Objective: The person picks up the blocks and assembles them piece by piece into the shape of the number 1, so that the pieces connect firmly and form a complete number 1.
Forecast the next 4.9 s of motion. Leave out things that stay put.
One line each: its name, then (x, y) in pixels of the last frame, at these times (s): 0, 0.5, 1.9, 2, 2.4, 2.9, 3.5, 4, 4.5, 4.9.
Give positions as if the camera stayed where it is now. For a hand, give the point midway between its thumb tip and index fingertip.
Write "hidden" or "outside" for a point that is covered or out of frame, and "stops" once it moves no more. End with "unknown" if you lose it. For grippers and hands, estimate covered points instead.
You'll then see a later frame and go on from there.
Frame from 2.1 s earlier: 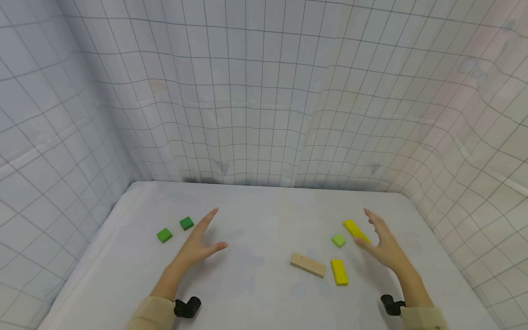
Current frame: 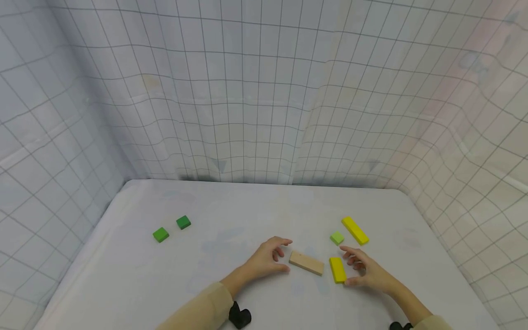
natural wood rectangular block: (306, 262) (306, 262) (306, 262) (307, 262) (307, 263) (302, 262) (287, 266) (277, 272) (277, 278) (277, 280)
left hand: (283, 255) (285, 255) (287, 258) (287, 258) (287, 259) (283, 259) (266, 264) (257, 270) (256, 277) (257, 280)

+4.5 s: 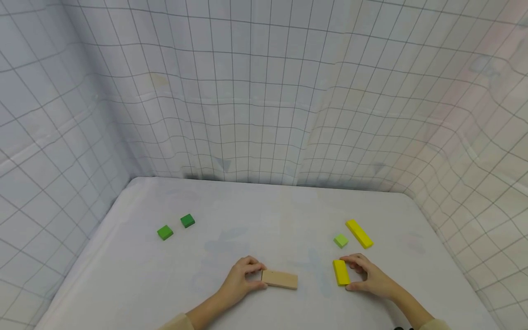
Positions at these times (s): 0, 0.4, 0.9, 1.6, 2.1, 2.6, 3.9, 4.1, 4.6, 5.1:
short yellow block: (341, 272) (341, 273) (341, 272) (328, 263) (308, 251) (291, 252) (282, 259) stops
right hand: (334, 272) (334, 271) (334, 271) (321, 261) (301, 251) (284, 252) (277, 255) stops

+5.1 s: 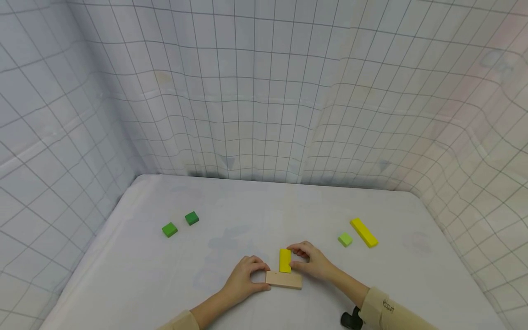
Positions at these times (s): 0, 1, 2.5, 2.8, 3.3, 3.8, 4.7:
right hand: (280, 255) (343, 226) (356, 234) (355, 231) (352, 230) (352, 231) (352, 225)

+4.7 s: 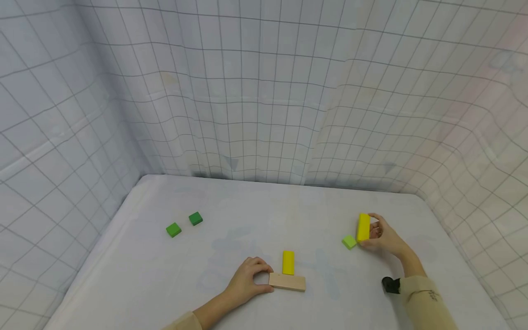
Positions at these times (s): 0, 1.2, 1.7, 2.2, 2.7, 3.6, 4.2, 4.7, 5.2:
long yellow block: (363, 228) (317, 220) (299, 232) (293, 234) stops
right hand: (356, 228) (308, 221) (290, 230) (284, 232) stops

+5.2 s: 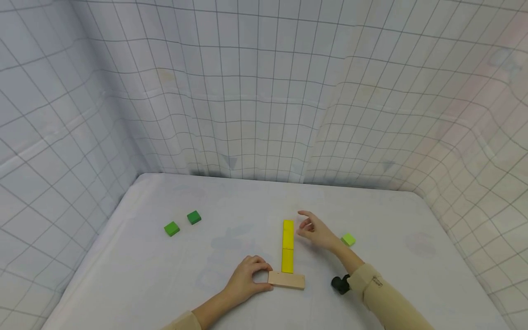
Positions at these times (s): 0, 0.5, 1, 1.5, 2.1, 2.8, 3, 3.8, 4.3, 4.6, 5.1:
light green square block: (349, 239) (349, 239) (349, 239) (349, 239) (349, 239) (348, 239) (348, 239) (337, 226) (317, 216) (306, 213) (294, 211)
right hand: (288, 221) (308, 215) (330, 220) (341, 230) (339, 238) (338, 239) (338, 239) (327, 226) (308, 216) (297, 213) (285, 212)

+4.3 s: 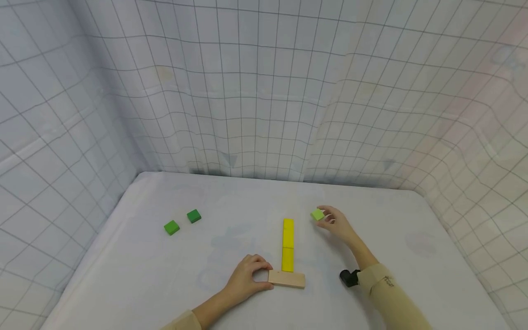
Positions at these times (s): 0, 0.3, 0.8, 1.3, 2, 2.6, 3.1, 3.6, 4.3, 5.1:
light green square block: (318, 214) (306, 212) (294, 209) (290, 211) stops
right hand: (308, 215) (297, 212) (285, 211) stops

